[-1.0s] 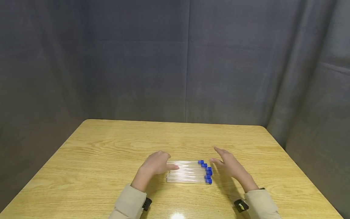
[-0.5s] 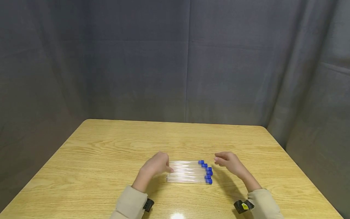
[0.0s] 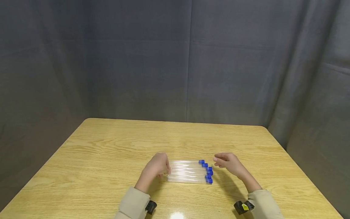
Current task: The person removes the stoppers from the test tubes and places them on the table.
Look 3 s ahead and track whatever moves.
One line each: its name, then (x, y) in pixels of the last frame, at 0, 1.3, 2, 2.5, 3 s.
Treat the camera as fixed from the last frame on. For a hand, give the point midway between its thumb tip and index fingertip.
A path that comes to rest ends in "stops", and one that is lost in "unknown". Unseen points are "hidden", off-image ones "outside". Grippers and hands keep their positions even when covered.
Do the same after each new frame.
clear test tube: (188, 181) (188, 182) (188, 180) (189, 178) (190, 166)
blue stopper: (209, 181) (210, 181) (210, 181) (211, 179) (212, 164)
left hand: (170, 169) (169, 179) (171, 176) (173, 170) (174, 162)

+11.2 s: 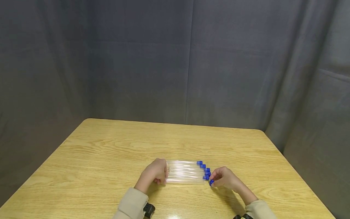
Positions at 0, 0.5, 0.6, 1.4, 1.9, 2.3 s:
left hand: (167, 178) (166, 178) (166, 178) (165, 175) (167, 166) (167, 168)

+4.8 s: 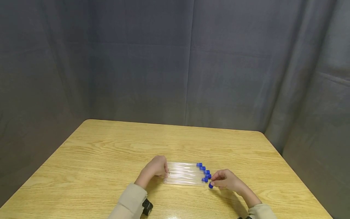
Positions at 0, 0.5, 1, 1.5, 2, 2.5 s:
clear test tube: (184, 179) (184, 178) (184, 177) (184, 176) (185, 170) (188, 162)
blue stopper: (205, 180) (205, 180) (204, 180) (205, 180) (206, 175) (210, 166)
left hand: (167, 173) (168, 172) (169, 170) (170, 169) (170, 163) (171, 157)
right hand: (210, 178) (210, 177) (211, 176) (211, 174) (212, 170) (213, 157)

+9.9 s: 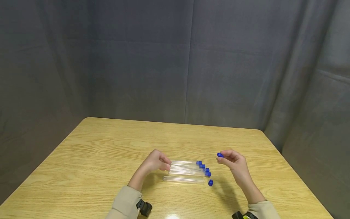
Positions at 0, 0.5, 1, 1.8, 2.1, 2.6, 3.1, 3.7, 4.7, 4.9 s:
clear test tube: (187, 170) (186, 173) (185, 175) stops
blue stopper: (220, 155) (220, 155) (220, 156) (219, 158) (219, 158) (219, 158) (218, 158) (214, 164) (211, 173) (210, 175)
left hand: (171, 162) (170, 165) (169, 167) (167, 170) (166, 171) (166, 171) (166, 170) (166, 168) stops
right hand: (217, 153) (216, 153) (217, 154) (216, 155) (216, 156) (216, 156) (214, 156) (211, 162) (209, 171) (209, 172)

